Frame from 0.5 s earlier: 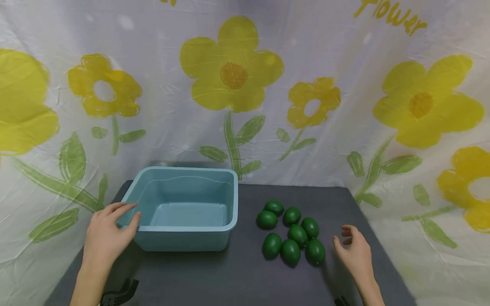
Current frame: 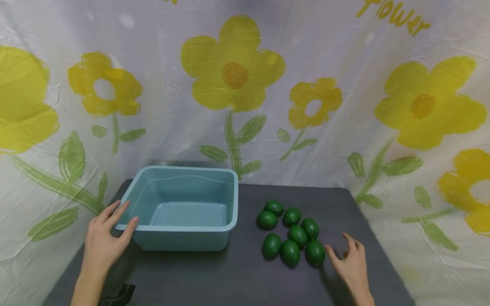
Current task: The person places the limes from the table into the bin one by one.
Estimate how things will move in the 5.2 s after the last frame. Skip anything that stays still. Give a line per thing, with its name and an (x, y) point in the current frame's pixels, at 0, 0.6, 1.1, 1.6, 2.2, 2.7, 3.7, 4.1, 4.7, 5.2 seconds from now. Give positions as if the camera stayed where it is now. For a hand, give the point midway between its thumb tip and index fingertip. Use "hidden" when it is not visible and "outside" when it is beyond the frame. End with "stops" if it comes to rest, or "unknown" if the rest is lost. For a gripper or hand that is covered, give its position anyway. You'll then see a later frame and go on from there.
green lime: (315, 252) (315, 252) (315, 252) (315, 251) (315, 251) (319, 248) (326, 218) (318, 216) (305, 209) (294, 201)
right hand: (330, 239) (316, 248) (311, 250) (310, 248) (310, 248) (314, 245) (320, 217) (313, 215) (300, 208) (290, 199)

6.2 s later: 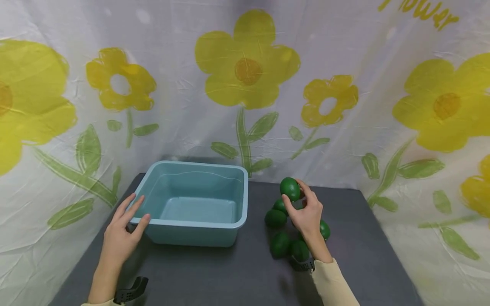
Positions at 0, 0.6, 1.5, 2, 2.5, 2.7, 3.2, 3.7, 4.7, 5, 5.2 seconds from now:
green lime: (290, 189) (268, 182) (250, 179) (246, 178) (241, 176) (237, 176) (236, 175) (168, 219) stops
right hand: (285, 188) (263, 180) (244, 177) (242, 176) (236, 173) (232, 173) (229, 173) (229, 171) (244, 172) (249, 173) (256, 174)

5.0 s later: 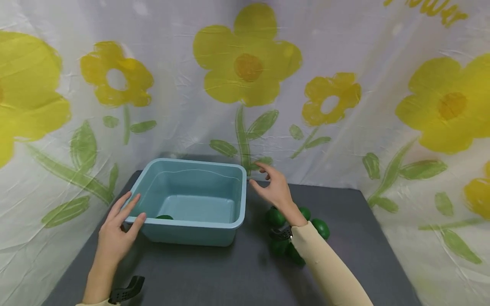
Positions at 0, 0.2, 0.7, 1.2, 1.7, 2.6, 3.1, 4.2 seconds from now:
right hand: (248, 172) (255, 173) (275, 177) (291, 182) (303, 188) (309, 215) (309, 220) (312, 221)

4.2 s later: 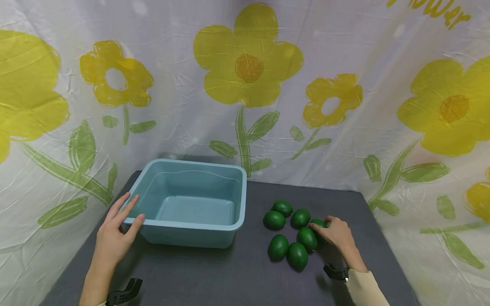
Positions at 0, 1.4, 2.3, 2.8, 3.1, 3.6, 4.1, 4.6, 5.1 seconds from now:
green lime: (318, 228) (310, 200) (288, 189) (273, 184) (266, 179) (257, 174) (247, 169) (239, 173) (233, 176)
right hand: (312, 223) (307, 194) (283, 184) (270, 178) (262, 173) (253, 168) (243, 164) (235, 168) (227, 172)

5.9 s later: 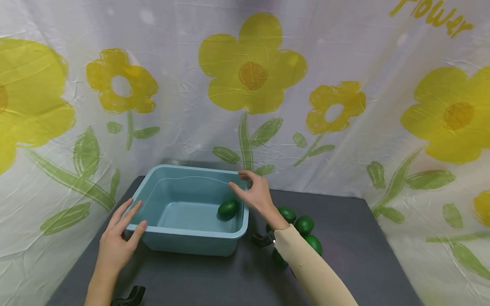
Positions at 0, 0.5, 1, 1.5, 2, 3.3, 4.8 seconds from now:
right hand: (230, 178) (242, 177) (264, 172) (286, 173) (293, 185) (299, 221) (302, 230)

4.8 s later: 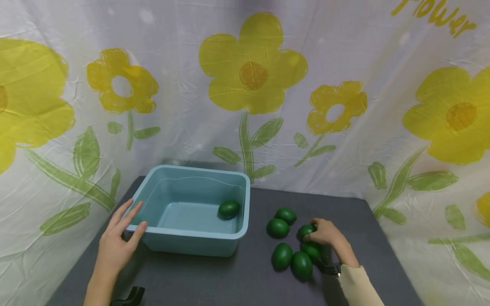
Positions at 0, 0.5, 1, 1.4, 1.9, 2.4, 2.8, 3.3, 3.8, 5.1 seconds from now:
green lime: (307, 232) (309, 223) (310, 208) (313, 196) (306, 189) (288, 187) (277, 182) (264, 181) (245, 182) (233, 189)
right hand: (302, 230) (303, 221) (303, 206) (307, 192) (301, 186) (283, 183) (272, 179) (259, 177) (242, 179) (227, 188)

